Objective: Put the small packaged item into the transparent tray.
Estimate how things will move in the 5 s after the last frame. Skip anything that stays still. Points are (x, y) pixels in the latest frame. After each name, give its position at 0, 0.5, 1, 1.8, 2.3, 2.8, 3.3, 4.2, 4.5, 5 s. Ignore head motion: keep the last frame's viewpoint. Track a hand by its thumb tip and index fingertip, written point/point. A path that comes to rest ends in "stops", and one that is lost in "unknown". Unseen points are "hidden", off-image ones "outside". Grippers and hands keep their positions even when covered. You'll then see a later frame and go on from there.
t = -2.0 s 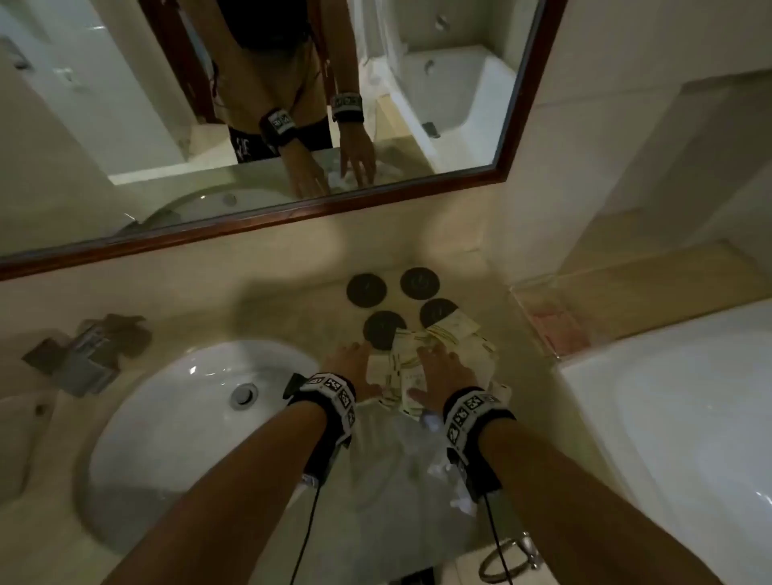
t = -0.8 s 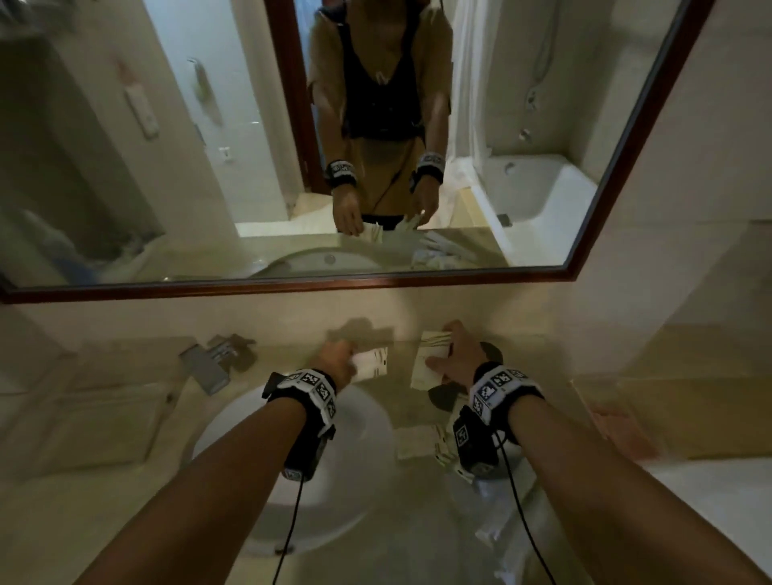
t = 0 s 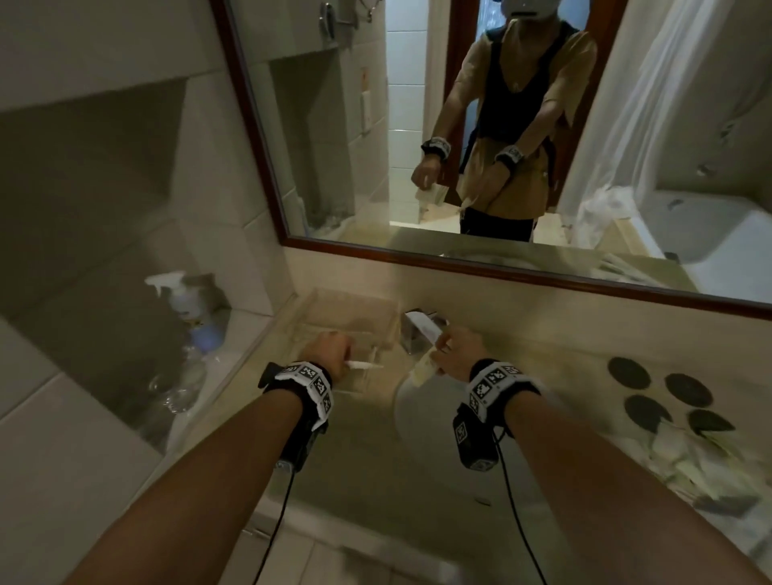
small cream sachet with stripes: (362, 364) (327, 338) (323, 338) (330, 334) (350, 352) (354, 361) (359, 354) stops
small cream sachet with stripes: (425, 367) (369, 353) (345, 361) (342, 352) (349, 343) (349, 343) hidden hidden hidden hidden
left hand: (340, 362)/(346, 363) (309, 340)/(314, 339) (307, 346)/(307, 341) (317, 343)/(314, 336) (333, 355)/(337, 349) (340, 363)/(344, 359) (348, 357)/(352, 348) (368, 332)/(361, 324) (383, 305)/(375, 312) (454, 307)/(454, 304)
right hand: (436, 353)/(437, 349) (377, 357)/(379, 354) (347, 367)/(355, 354) (354, 352)/(353, 353) (365, 327)/(373, 334) (385, 324)/(393, 335) (384, 322)/(392, 333) (398, 324)/(405, 333) (417, 318)/(428, 320) (502, 328)/(505, 330)

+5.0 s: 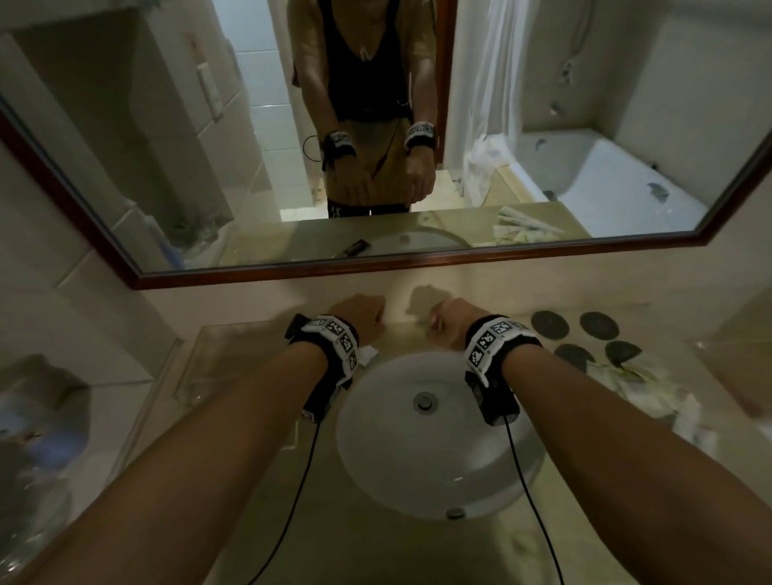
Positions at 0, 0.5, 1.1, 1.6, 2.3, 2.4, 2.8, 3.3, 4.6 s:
small cream sachet with stripes: (565, 410) (565, 410) (565, 410) (565, 410) (565, 410) (565, 410) (571, 403) (572, 375) (493, 368)
small whitish sachet: hidden hidden hidden hidden (630, 388) (630, 388) (630, 388) (639, 362) (539, 368)
left hand: (375, 322)/(373, 320) (459, 329)/(462, 332) (527, 356)/(529, 359) (588, 382)/(582, 375) (579, 425)/(568, 388) (575, 424)/(567, 389) (565, 407)/(563, 391) (567, 376)/(562, 362) (488, 375)/(479, 365)
right hand: (432, 332)/(435, 331) (519, 356)/(527, 355) (603, 383)/(612, 382) (655, 401)/(655, 390) (640, 418)/(647, 384) (633, 416)/(647, 387) (637, 400)/(642, 384) (659, 381)/(653, 364) (559, 375)/(560, 373)

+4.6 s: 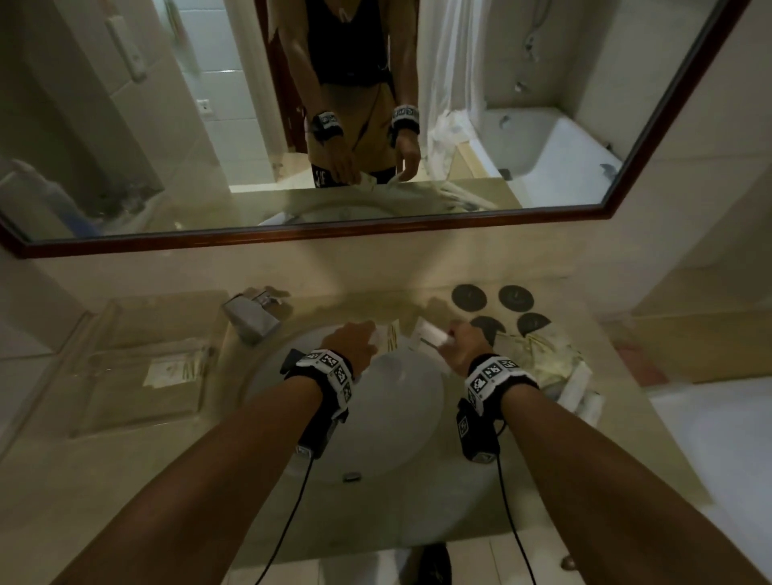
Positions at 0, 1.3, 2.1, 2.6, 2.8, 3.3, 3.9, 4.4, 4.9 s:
small cream sachet with stripes: (386, 337) (461, 344) (454, 339) (450, 330) (431, 328) (297, 356) (172, 381) (139, 377) (154, 381)
small cream sachet with stripes: (511, 350) (511, 350) (500, 343) (501, 320) (474, 313) (341, 329) (195, 338) (178, 322) (172, 318)
left hand: (374, 343)/(370, 334) (455, 345)/(451, 340) (448, 340)/(442, 334) (444, 331)/(439, 328) (426, 332)/(419, 329) (288, 363)/(281, 341) (156, 391)/(152, 374) (129, 380)/(120, 383) (140, 378)/(141, 381)
right hand: (444, 342)/(449, 341) (495, 368)/(508, 339) (493, 358)/(503, 334) (511, 332)/(513, 316) (485, 321)/(491, 303) (352, 336)/(357, 320) (215, 340)/(209, 320) (174, 320)/(199, 316) (184, 322)/(185, 306)

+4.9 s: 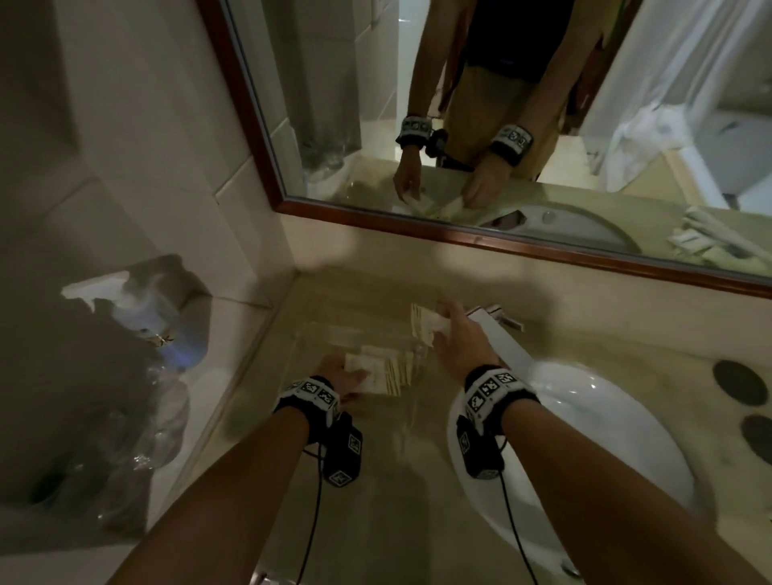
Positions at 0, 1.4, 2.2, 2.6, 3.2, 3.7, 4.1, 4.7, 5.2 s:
small cream sachet with stripes: (373, 375) (387, 365) (384, 365) hidden hidden hidden hidden hidden hidden
small cream sachet with stripes: (429, 326) (444, 341) (424, 338) (386, 366) stops
left hand: (367, 372)/(358, 370) (373, 358)/(355, 366) (371, 363)/(359, 368) (351, 343)/(358, 370) (323, 356)/(328, 374) (325, 355)/(331, 369) (325, 353)/(331, 367) (331, 352)/(339, 364) (339, 345)/(346, 358)
right hand: (439, 333)/(440, 312) (446, 346)/(453, 328) (428, 337)/(447, 324) (390, 366)/(405, 348) (385, 375)/(387, 373) (384, 371)/(393, 368) (377, 382)/(368, 364) (379, 375)/(379, 362) (377, 374)/(388, 360)

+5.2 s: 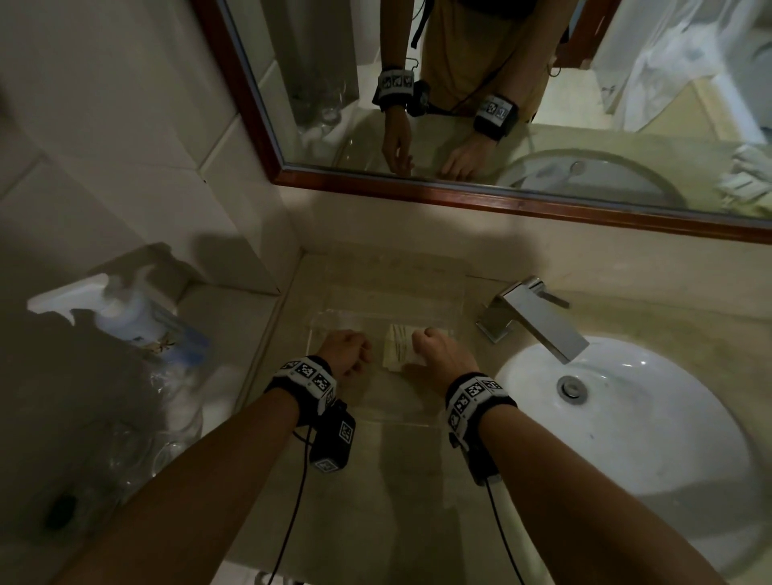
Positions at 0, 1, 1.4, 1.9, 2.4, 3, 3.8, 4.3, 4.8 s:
left hand: (361, 335)/(370, 348) (552, 359)/(543, 357) (653, 396)/(658, 398) outside outside outside outside outside outside
right hand: (406, 365)/(418, 347) (610, 373)/(620, 379) (726, 427)/(733, 433) outside outside outside outside outside outside

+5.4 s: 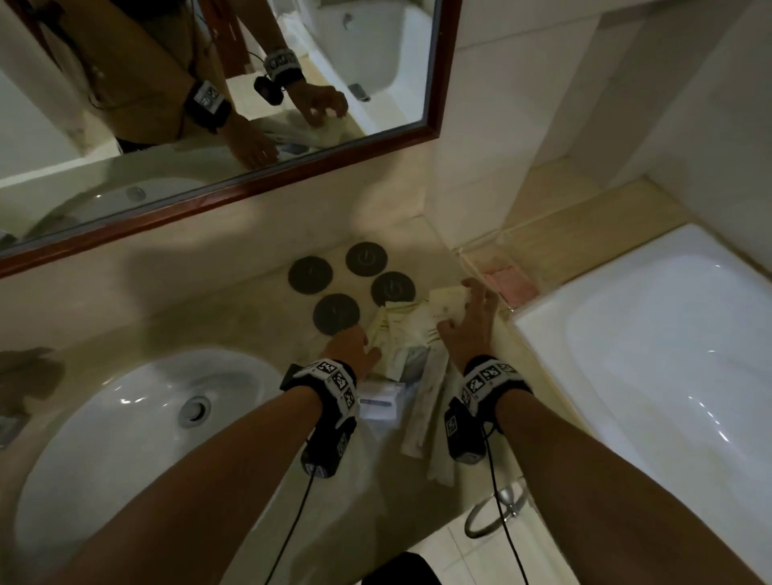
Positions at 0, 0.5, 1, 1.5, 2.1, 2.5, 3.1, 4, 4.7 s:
wide cream packet with stripes: (448, 305) (445, 313) (410, 311) (321, 321) (139, 391) outside outside outside outside
narrow cream packet with stripes: (378, 328) (381, 329) (352, 336) (257, 352) outside outside outside outside outside
left hand: (378, 349)/(363, 346) (394, 355)/(370, 351) (351, 340)/(337, 337) (254, 358)/(242, 366) (11, 464)/outside outside outside outside outside
right hand: (452, 324)/(459, 286) (449, 324)/(452, 299) (415, 309)/(420, 291) (322, 320)/(326, 330) (125, 393)/(129, 390) outside outside outside outside

